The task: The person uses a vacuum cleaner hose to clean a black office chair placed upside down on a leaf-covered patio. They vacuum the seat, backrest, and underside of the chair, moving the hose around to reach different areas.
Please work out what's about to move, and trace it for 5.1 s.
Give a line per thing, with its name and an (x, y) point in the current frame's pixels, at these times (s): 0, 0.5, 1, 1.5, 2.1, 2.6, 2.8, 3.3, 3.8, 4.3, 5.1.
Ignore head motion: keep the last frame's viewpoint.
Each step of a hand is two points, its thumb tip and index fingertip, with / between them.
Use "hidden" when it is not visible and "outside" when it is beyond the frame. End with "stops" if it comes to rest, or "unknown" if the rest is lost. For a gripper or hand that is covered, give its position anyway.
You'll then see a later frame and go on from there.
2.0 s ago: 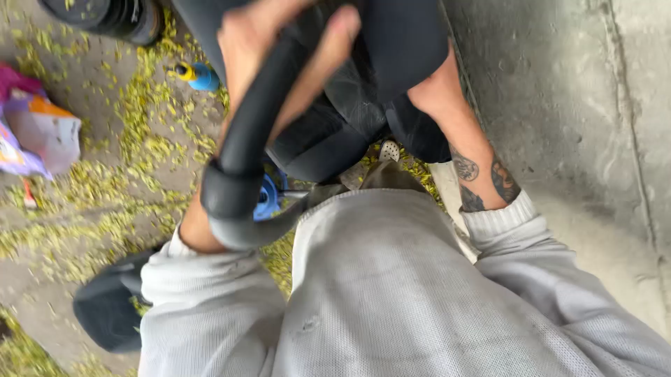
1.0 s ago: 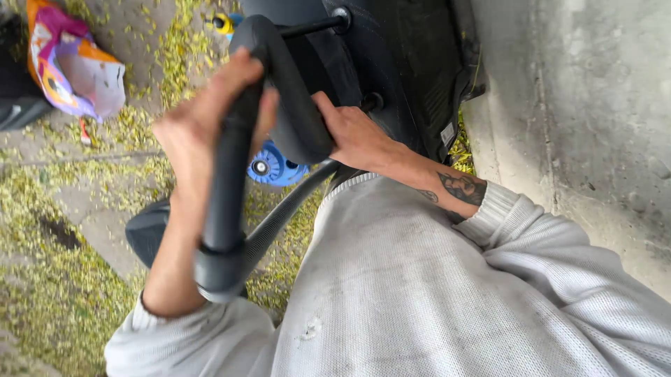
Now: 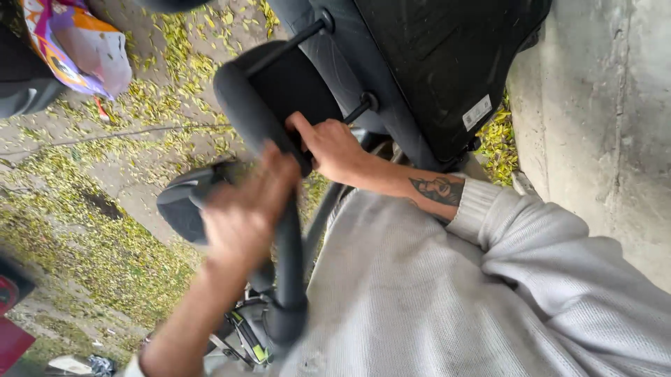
vacuum hose with black nozzle: (288, 251) (290, 228) (290, 199) (273, 137) (308, 156) (290, 151) (274, 153) (239, 130) (269, 119) (226, 103) (214, 103)
black car bench seat with headrests: (419, 68) (432, 53) (442, 36) (441, 39) (417, 33) (399, 28) (404, 32) (396, 41) (403, 64) (404, 64) (368, 80)
left hand: (273, 173)/(282, 153) (298, 155)/(291, 144) (288, 145)/(280, 134) (263, 94)/(259, 76) (290, 120)/(290, 105) (283, 125)/(283, 99) (272, 129)/(255, 104) (239, 134)/(233, 116) (271, 123)/(267, 100) (253, 110)/(251, 88) (243, 89)/(248, 61)
right hand: (305, 155)/(293, 123) (301, 149)/(296, 117) (312, 115)/(305, 96) (312, 118)/(310, 111) (312, 108)/(316, 103) (297, 119)/(287, 88) (298, 119)/(289, 98) (325, 113)/(311, 96) (329, 111)/(323, 100) (331, 100)/(334, 97) (322, 100)/(324, 64)

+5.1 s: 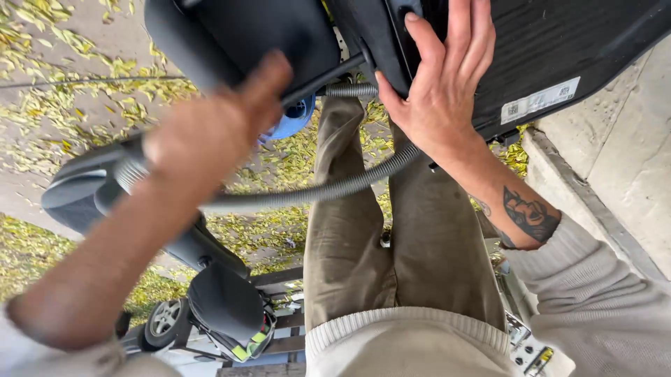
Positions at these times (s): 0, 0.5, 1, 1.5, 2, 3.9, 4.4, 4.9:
vacuum hose with black nozzle: (215, 126) (172, 88) (254, 101) (215, 74) (265, 128) (270, 177) (240, 190) (240, 198)
black car bench seat with headrests: (503, 47) (500, 63) (512, 60) (507, 56) (511, 51) hidden hidden hidden
left hand: (261, 89)/(260, 30) (287, 64)/(278, 18) (335, 86)/(339, 36) (299, 23)/(276, 13) (320, 74)/(310, 31) (281, 179)/(286, 133) (249, 189)/(239, 154) (252, 184)/(227, 156)
right hand: (391, 83)/(414, 22) (398, 76)/(385, 47) (394, 79)/(387, 51) (392, 77)/(384, 52) (411, 77)/(407, 33) unknown

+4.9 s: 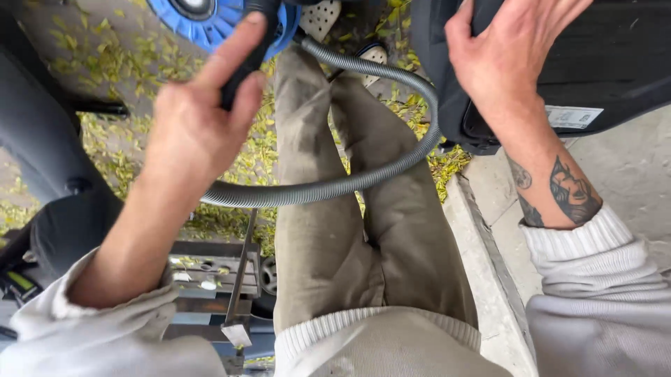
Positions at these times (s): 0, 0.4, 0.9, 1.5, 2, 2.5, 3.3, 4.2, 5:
vacuum hose with black nozzle: (233, 89) (185, 39) (190, 20) outside outside outside (204, 23) (213, 60) outside
black car bench seat with headrests: hidden (572, 38) (557, 47) (590, 17) outside outside outside (536, 31) (510, 49)
left hand: (257, 80)/(249, 23) (223, 28)/outside (222, 4)/outside outside outside outside (229, 36)/outside (239, 80)/(255, 31) outside

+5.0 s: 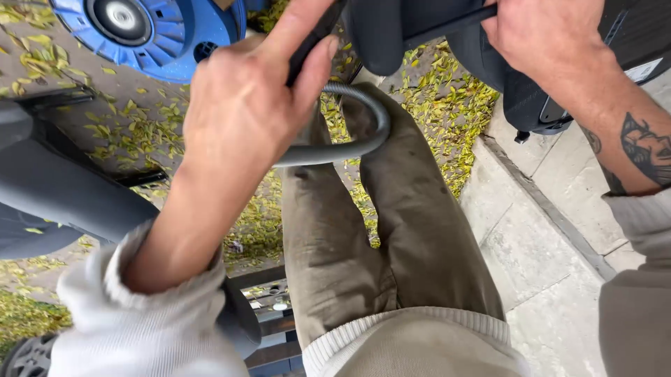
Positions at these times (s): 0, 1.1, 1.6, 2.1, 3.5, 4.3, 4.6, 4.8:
vacuum hose with black nozzle: (299, 61) (290, 291) hidden hidden outside hidden outside outside
black car bench seat with headrests: (598, 42) (578, 31) outside outside outside outside outside outside
left hand: (329, 80)/(336, 13) (298, 279)/(285, 258) unknown
right hand: (505, 23)/(508, 14) (491, 40)/(502, 22) (493, 62)/(511, 41) (519, 75)/(525, 56) outside outside outside outside

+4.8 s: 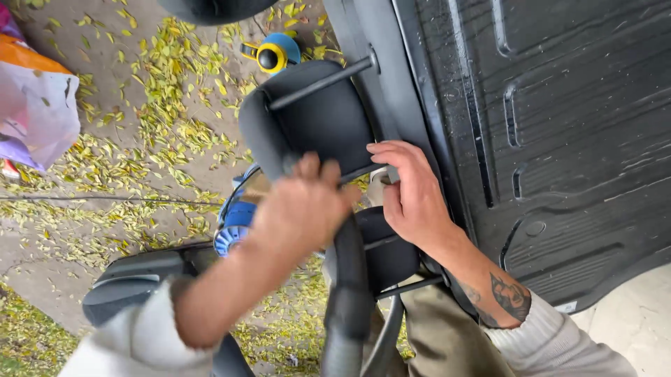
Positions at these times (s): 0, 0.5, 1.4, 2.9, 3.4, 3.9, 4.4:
vacuum hose with black nozzle: (348, 251) (369, 260) (317, 283) (280, 283) (302, 258) (311, 272) (323, 223)
black car bench seat with headrests: (524, 147) (509, 170) (474, 169) (481, 199) (491, 217) (497, 213) (543, 143)
left hand: (326, 193)/(334, 185) (349, 206)/(342, 203) (318, 238)/(322, 232) (294, 245)/(299, 243) (326, 229)/(330, 220) (328, 228)/(336, 221) (318, 183)/(324, 177)
right hand: (397, 181)/(378, 158) (401, 175)/(395, 141) (396, 171)/(385, 142) (386, 181)/(371, 145) (384, 186)/(374, 155) (385, 183)/(377, 151) (381, 159)/(383, 118)

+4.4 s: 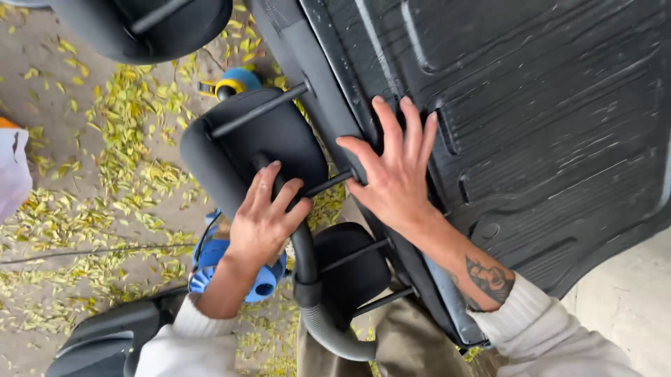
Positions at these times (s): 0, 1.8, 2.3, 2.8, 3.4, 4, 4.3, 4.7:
vacuum hose with black nozzle: (302, 246) (352, 173) (321, 221) (344, 220) (308, 230) (327, 191) (333, 190) (329, 241)
black car bench seat with headrests: (488, 147) (449, 127) hidden hidden (435, 161) stops
left hand: (295, 208)/(299, 201) (318, 151)/(333, 131) (317, 178)/(319, 161) (335, 182)/(341, 163) (300, 185)/(302, 169) (317, 146)/(320, 134) (315, 147)/(317, 136) (310, 195)/(305, 190)
right hand: (350, 180)/(344, 141) (618, 87)/(615, 97) unknown

